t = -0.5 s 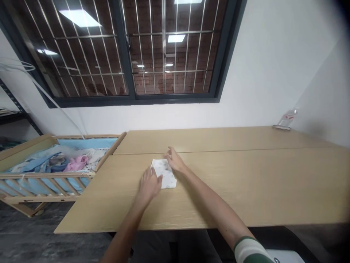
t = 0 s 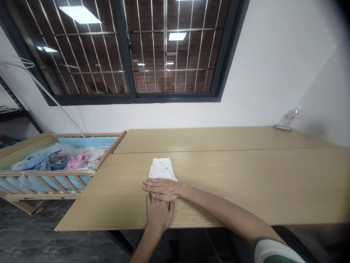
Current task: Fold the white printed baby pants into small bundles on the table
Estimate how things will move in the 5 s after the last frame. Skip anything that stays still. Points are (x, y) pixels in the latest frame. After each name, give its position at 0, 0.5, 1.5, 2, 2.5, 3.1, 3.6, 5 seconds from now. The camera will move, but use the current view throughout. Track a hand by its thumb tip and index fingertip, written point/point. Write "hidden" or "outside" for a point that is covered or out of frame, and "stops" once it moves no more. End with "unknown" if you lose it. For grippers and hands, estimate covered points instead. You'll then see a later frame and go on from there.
left hand: (171, 198)/(166, 190) (170, 197)/(161, 185) (168, 197)/(162, 184) (151, 188)/(155, 188) (152, 187)/(156, 186) (155, 161)/(157, 161) (161, 163)/(161, 157) (163, 178)/(160, 165)
right hand: (152, 198)/(142, 188) (154, 179)/(148, 172) (161, 166)/(159, 159) (170, 189)/(167, 183) (174, 183)/(171, 184) (173, 162)/(171, 163) (168, 163)/(168, 158) (169, 177)/(168, 164)

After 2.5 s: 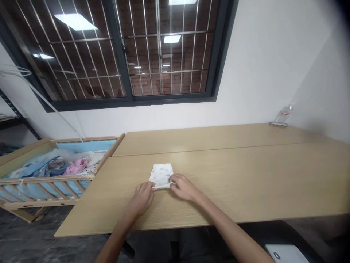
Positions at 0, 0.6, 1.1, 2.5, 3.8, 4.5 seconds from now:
left hand: (152, 188)/(156, 187) (154, 162)/(156, 162) (159, 164)/(159, 158) (162, 179)/(159, 166) (164, 180)/(158, 176) (172, 191)/(166, 180)
right hand: (173, 183)/(170, 184) (171, 162)/(170, 164) (167, 164)/(166, 159) (169, 177)/(166, 165) (166, 159)/(165, 157) (159, 183)/(153, 178)

